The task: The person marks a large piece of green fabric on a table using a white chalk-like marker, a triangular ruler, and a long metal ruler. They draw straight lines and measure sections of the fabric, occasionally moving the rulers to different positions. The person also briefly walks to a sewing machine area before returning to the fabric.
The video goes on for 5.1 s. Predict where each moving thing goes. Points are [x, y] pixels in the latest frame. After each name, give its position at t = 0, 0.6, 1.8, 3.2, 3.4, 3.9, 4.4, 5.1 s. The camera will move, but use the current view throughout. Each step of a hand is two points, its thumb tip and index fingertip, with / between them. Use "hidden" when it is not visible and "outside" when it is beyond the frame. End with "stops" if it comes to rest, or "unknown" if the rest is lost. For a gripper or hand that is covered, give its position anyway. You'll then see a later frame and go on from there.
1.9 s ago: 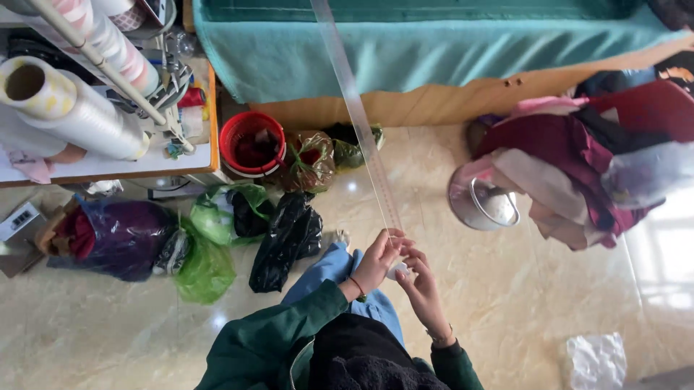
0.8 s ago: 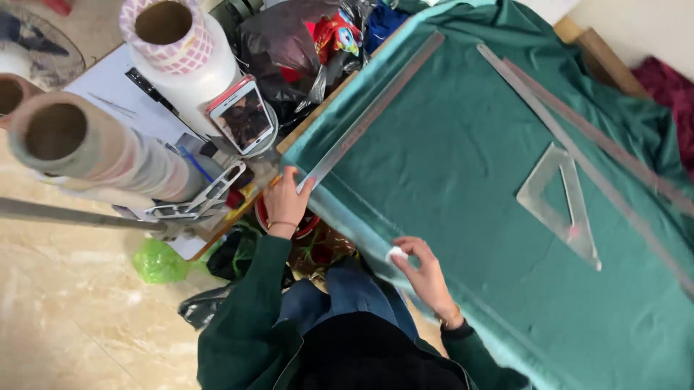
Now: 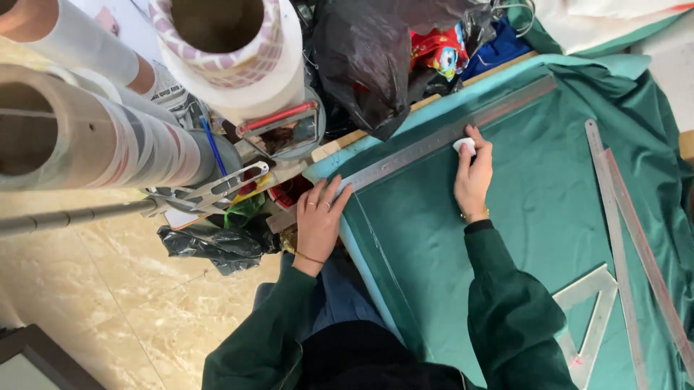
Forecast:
clear plastic straight ruler: [411, 153] [410, 150] [411, 149] [438, 139] [439, 140] [447, 134] [461, 124] [484, 112]
white tailor's chalk: [464, 145] [466, 141] [463, 141] hidden hidden [439, 154] [497, 140] [496, 129]
left hand: [338, 200]/[352, 186] [327, 193]/[334, 173] [350, 195]/[357, 181] [413, 138]/[442, 141] [413, 137]/[444, 140] [415, 140]/[442, 140] [451, 131]/[445, 137] [464, 119]/[497, 109]
right hand: [465, 146]/[467, 147] [467, 142]/[468, 146] [463, 139]/[466, 143] [386, 207]/[389, 204] [370, 203]/[378, 205] [441, 158]/[443, 165] [502, 141]/[497, 143] [492, 135]/[494, 142]

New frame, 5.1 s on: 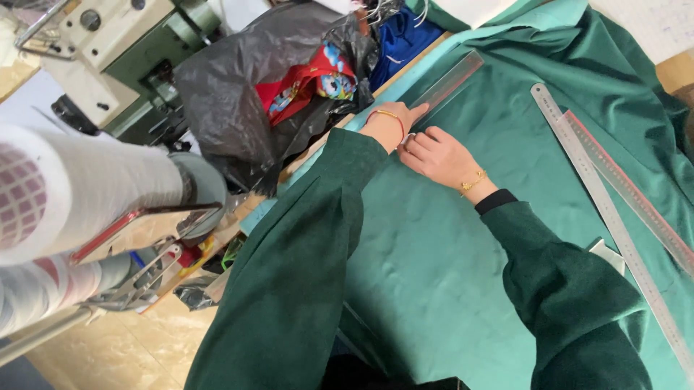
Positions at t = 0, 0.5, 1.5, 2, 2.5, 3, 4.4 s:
clear plastic straight ruler: [418, 110] [420, 109] [358, 157] [496, 376] outside outside outside
white tailor's chalk: [407, 141] [412, 220] [422, 384] outside outside outside outside
left hand: [399, 123]/[431, 102] [380, 136]/[424, 109] [272, 276]/[253, 263] outside outside outside outside
right hand: [403, 149]/[410, 154] [532, 61]/[511, 66] [418, 387]/[420, 386] outside outside outside outside

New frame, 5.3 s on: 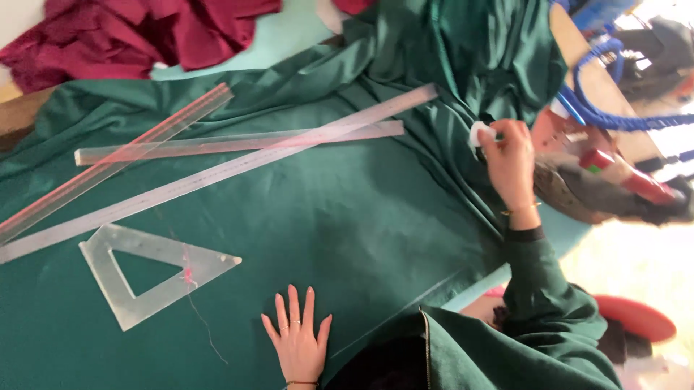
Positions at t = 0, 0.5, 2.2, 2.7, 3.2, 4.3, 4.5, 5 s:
white tailor's chalk: [480, 134] outside outside [223, 311] outside [246, 277] [236, 233] outside
white measuring tape: hidden outside [259, 303] outside outside outside outside outside
left hand: [330, 316]/[310, 289] [337, 318]/[319, 292] outside unknown
right hand: [485, 134]/[490, 133] outside outside [229, 304]/[215, 321] outside [243, 277]/[244, 272] [233, 233]/[242, 223] outside

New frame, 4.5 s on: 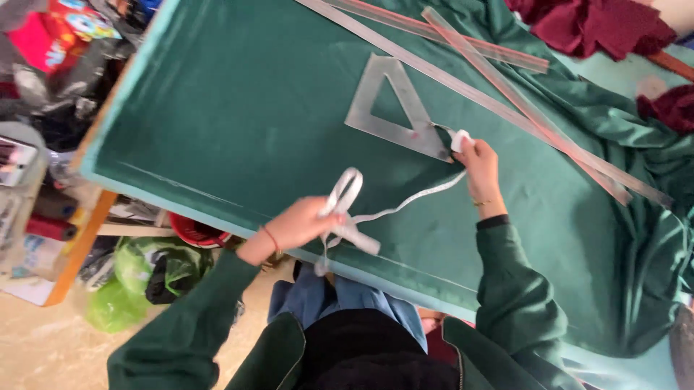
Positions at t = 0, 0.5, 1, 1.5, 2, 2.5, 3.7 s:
white tailor's chalk: [460, 141] [368, 163] [334, 197] [362, 206] [511, 240] [580, 298] hidden
white measuring tape: [343, 206] [187, 20] [202, 40] [211, 43] [261, 148] [274, 171] [281, 197]
left hand: [343, 217]/[338, 223] [288, 113]/[280, 75] [301, 170]/[306, 177] [316, 193]/[318, 201] [200, 131]/[199, 138] [129, 116]/[119, 125] [149, 151]/[142, 151]
right hand: [466, 138]/[465, 140] [373, 164]/[358, 168] [339, 196]/[329, 205] [368, 205]/[358, 216] [515, 240]/[505, 240] [585, 295]/[574, 298] unknown

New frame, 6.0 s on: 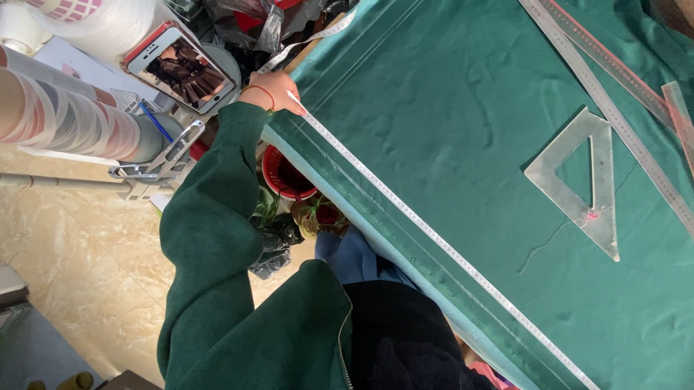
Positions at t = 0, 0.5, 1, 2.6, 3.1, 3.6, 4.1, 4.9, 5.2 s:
white measuring tape: [407, 210] [407, 210] [404, 211] [397, 220] [402, 208] [413, 227] [390, 206] [388, 210] [390, 212]
left hand: [308, 113]/[296, 106] [310, 112]/[295, 105] [311, 107]/[296, 100] [297, 108]/[282, 105] [300, 109]/[289, 107] [304, 110]/[294, 96] [286, 98]/[290, 89] [288, 91]/[281, 71] [285, 102]/[278, 90]

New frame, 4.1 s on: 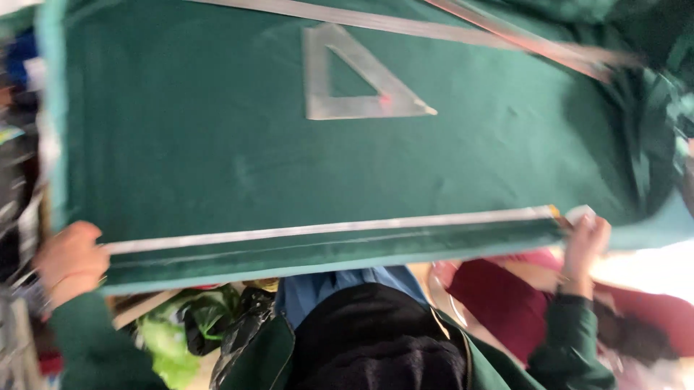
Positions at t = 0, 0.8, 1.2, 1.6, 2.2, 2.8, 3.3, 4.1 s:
white tailor's chalk: [580, 216] [552, 237] [564, 232] hidden hidden [563, 230] stops
white measuring tape: [282, 232] [281, 238] [295, 230] [286, 225] [312, 236] [276, 246] [281, 247] [286, 246]
left hand: [101, 253]/[99, 240] [105, 240]/[82, 230] [106, 254]/[91, 251] [112, 246]/[98, 243] [110, 257]/[95, 257] [453, 226]/[468, 222] [536, 239]/[550, 225] [550, 242]/[557, 223]
right hand: [588, 217]/[585, 220] [557, 240]/[554, 239] [569, 229]/[571, 239] unknown

